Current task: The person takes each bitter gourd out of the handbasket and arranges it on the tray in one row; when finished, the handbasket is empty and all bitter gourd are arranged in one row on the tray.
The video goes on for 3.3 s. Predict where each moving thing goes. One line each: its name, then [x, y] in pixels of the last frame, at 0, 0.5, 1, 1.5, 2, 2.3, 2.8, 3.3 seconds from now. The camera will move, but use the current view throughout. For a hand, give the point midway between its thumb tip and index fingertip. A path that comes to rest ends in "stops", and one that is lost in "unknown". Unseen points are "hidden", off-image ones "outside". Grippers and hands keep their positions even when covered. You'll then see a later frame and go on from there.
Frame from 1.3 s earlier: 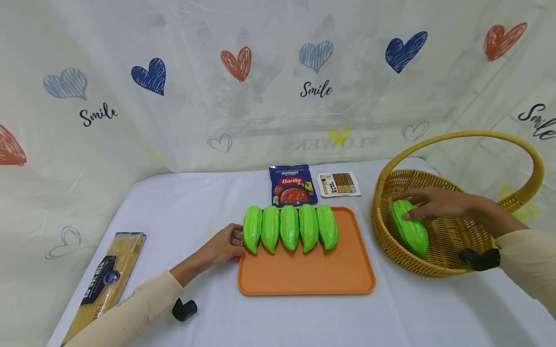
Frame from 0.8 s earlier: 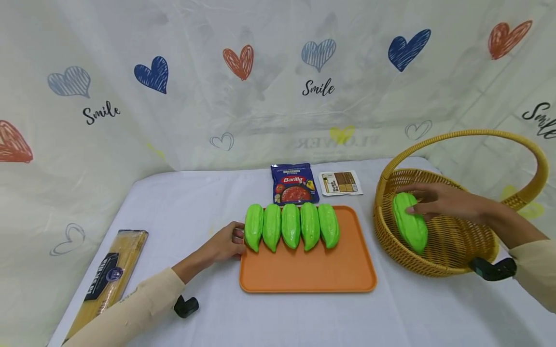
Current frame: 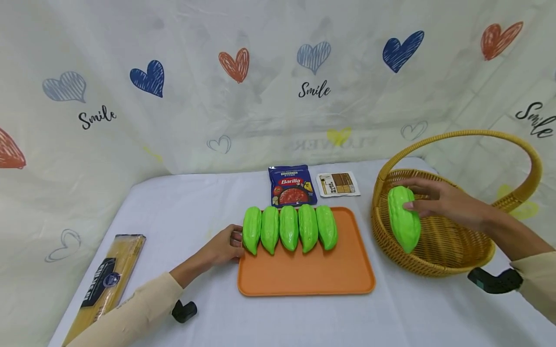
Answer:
green bitter gourd: [404, 219] [398, 224] [382, 232] [358, 233] [351, 229] stops
right hand: [409, 196] [399, 199] [383, 208] [357, 214] [348, 211] stops

